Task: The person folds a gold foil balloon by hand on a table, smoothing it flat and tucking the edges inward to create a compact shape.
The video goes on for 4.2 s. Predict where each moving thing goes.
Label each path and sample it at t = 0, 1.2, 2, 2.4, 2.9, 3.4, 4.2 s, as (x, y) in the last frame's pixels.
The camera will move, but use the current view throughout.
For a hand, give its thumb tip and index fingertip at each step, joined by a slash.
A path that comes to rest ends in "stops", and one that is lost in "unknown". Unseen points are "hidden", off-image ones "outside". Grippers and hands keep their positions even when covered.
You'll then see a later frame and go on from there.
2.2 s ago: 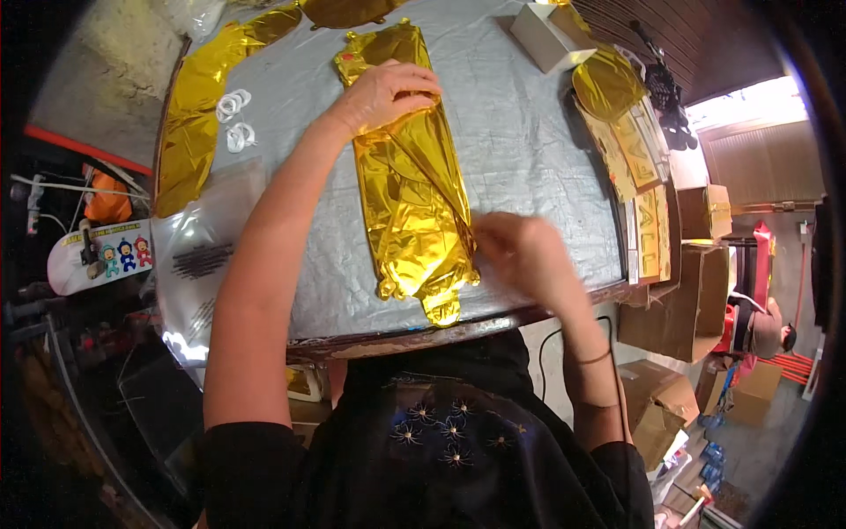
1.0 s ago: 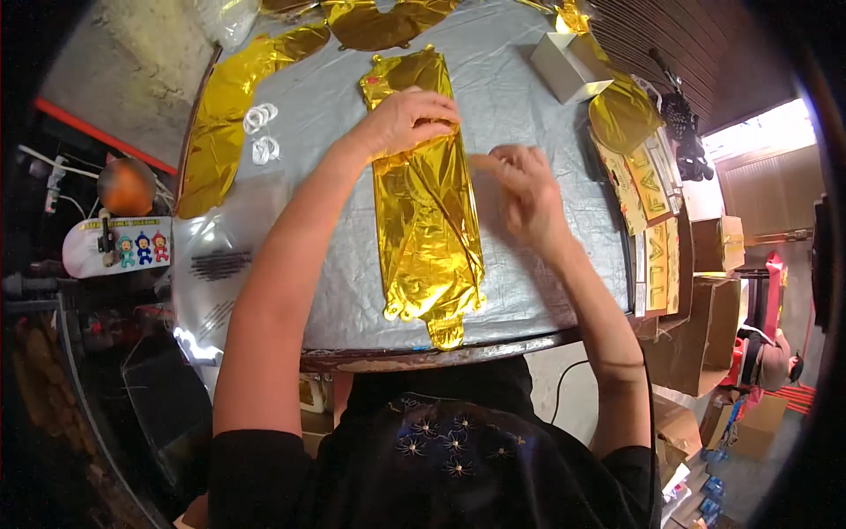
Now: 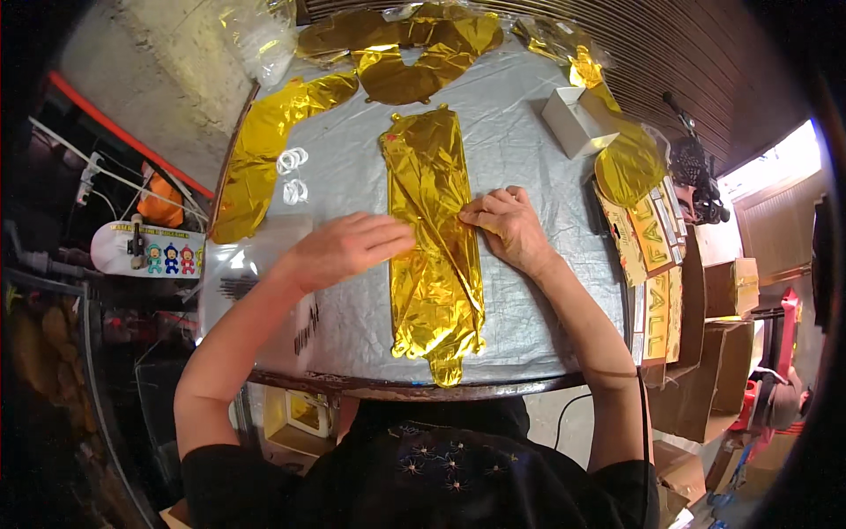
gold foil balloon: (432, 238) (425, 185) (417, 183) (412, 200) (411, 202) stops
left hand: (378, 254)/(409, 237) (416, 183)/(429, 191) (397, 263)/(383, 254) (389, 257)/(376, 259) (388, 260)/(372, 266) (384, 258)/(367, 269) (392, 262)/(371, 270)
right hand: (481, 225)/(465, 219) (466, 218)/(464, 218) (466, 240)/(465, 234) (459, 241)/(463, 240) (456, 240)/(472, 246) (455, 235)/(471, 236) (417, 215)/(436, 169)

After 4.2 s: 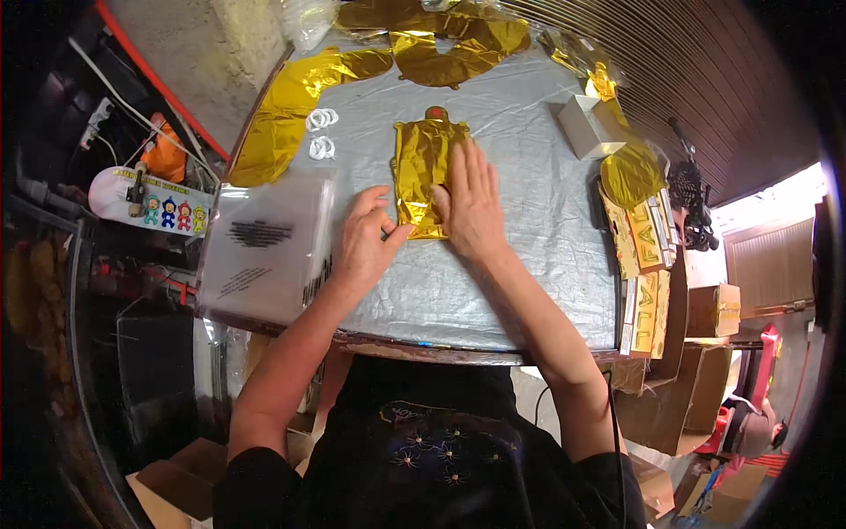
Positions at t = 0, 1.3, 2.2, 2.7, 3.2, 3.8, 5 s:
gold foil balloon: (431, 179) (439, 171) (467, 244) (466, 249) stops
left hand: (407, 229)/(385, 234) (428, 216)/(403, 155) (463, 213)/(479, 190) (473, 226)/(485, 202) (473, 204)/(485, 171) (422, 213)/(438, 206) (420, 253)/(427, 249)
right hand: (436, 188)/(462, 148) (461, 138)/(472, 146) (511, 269)/(507, 257) (499, 238)/(499, 214) (487, 219)/(484, 209) (481, 220)/(478, 204) (467, 248)/(456, 235)

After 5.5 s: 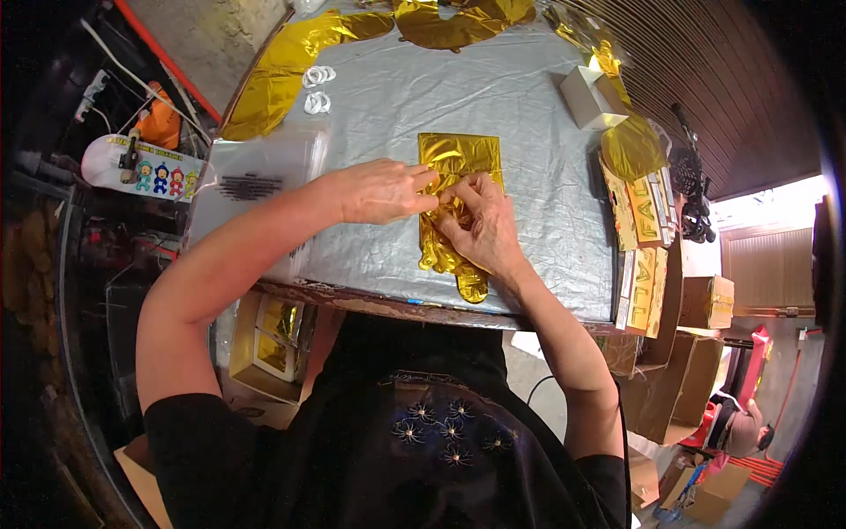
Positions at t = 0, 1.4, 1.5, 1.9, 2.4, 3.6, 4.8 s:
left hand: (420, 206)/(421, 198) (430, 184)/(421, 181) (431, 184)/(421, 181) (430, 187)/(422, 182) (428, 188)/(423, 181) (430, 208)/(421, 190) (418, 220)/(425, 209)
right hand: (444, 216)/(449, 199) (439, 212)/(446, 213) (441, 210)/(448, 211) (459, 221)/(446, 190) (457, 241)/(431, 210) (504, 194)/(493, 168) (505, 228)/(494, 219)

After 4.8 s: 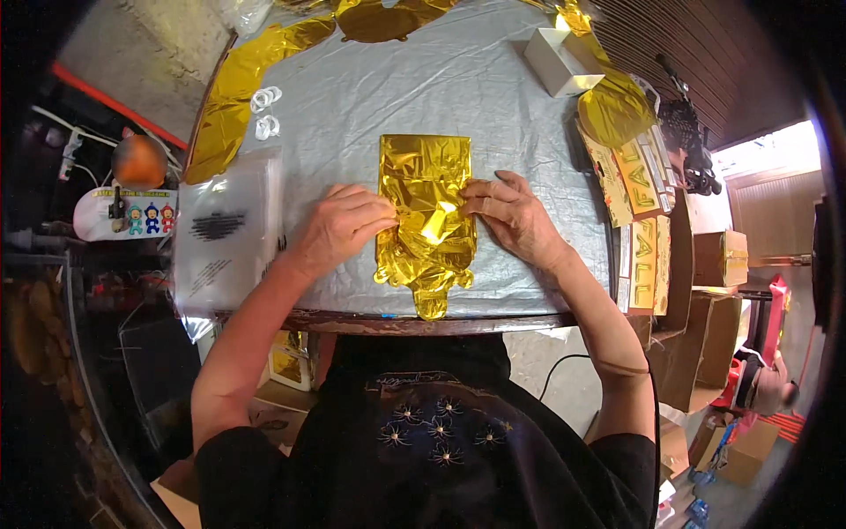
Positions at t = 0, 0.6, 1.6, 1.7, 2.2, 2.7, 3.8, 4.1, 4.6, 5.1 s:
gold foil balloon: (426, 217) (428, 217) (426, 200) (425, 191) (426, 182) (413, 181) (404, 187) (406, 191) (406, 188) (399, 191)
left hand: (385, 227)/(390, 215) (373, 238)/(376, 232) (372, 239)/(386, 228) (375, 237)/(385, 225) (391, 230)/(379, 222) (383, 223)/(370, 226) (378, 225)/(364, 233) (378, 222)/(364, 227) (378, 221)/(366, 210) (377, 222)/(367, 214)
right hand: (482, 218)/(467, 211) (491, 222)/(470, 212) (475, 227)/(469, 221) (475, 226)/(472, 221) (469, 218)/(472, 218) (459, 207)/(464, 207) (452, 193)/(453, 197) (456, 196)/(457, 199) (455, 196)/(461, 195) (421, 228)/(420, 171)

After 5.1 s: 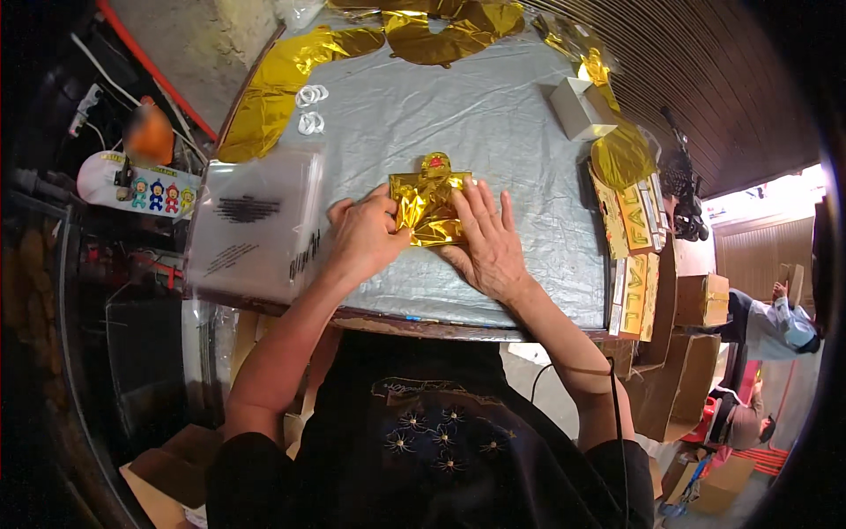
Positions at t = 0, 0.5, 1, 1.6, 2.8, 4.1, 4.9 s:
left hand: (406, 232)/(396, 223) (406, 233)/(390, 216) (399, 236)/(377, 210) (407, 217)/(392, 213) (413, 194)/(397, 182) (411, 240)/(409, 202) (431, 225)/(426, 180)
right hand: (446, 243)/(456, 191) (440, 248)/(444, 193) (441, 250)/(446, 194) (441, 249)/(448, 194) (439, 248)/(447, 193) (441, 248)/(448, 193) (433, 254)/(441, 199)

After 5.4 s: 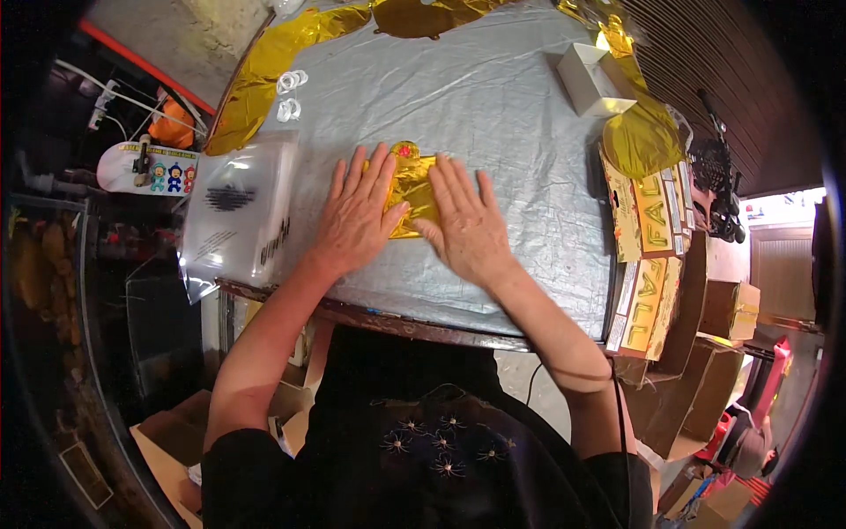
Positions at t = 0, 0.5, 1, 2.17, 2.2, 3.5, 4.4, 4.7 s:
gold foil balloon: (404, 194) (405, 193) (408, 192) (382, 221) (382, 221) (382, 222) stops
left hand: (401, 205)/(388, 155) (391, 202)/(392, 152) (390, 199)/(391, 149) (382, 289)/(384, 274) (381, 287)/(382, 272) (392, 292)/(388, 274) (386, 279)/(395, 245) (384, 282)/(393, 255)
right hand: (415, 225)/(429, 171) (441, 181)/(454, 158) (447, 224)/(457, 224) (424, 263)/(424, 252) (424, 264)/(424, 253) (417, 259)/(424, 253) (428, 273)/(424, 261) (429, 273)/(427, 261)

